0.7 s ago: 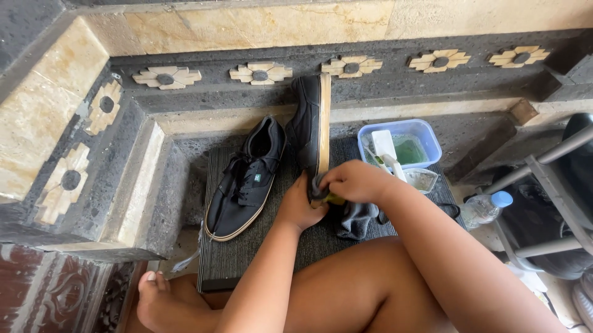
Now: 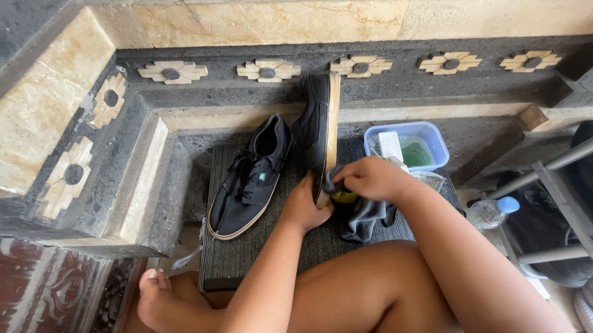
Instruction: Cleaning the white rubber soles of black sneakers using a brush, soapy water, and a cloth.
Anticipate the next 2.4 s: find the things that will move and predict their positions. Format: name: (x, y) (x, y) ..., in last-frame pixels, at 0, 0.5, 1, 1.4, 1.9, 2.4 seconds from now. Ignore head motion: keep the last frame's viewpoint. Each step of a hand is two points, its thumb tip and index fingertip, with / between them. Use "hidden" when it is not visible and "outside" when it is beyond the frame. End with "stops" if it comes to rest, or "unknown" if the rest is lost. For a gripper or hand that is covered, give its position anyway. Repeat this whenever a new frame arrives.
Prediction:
right hand: (347, 182)/(335, 183) (338, 212)/(323, 215) (337, 189)/(320, 191) (341, 192)/(324, 193) (352, 200)/(338, 213) (361, 177)/(342, 181)

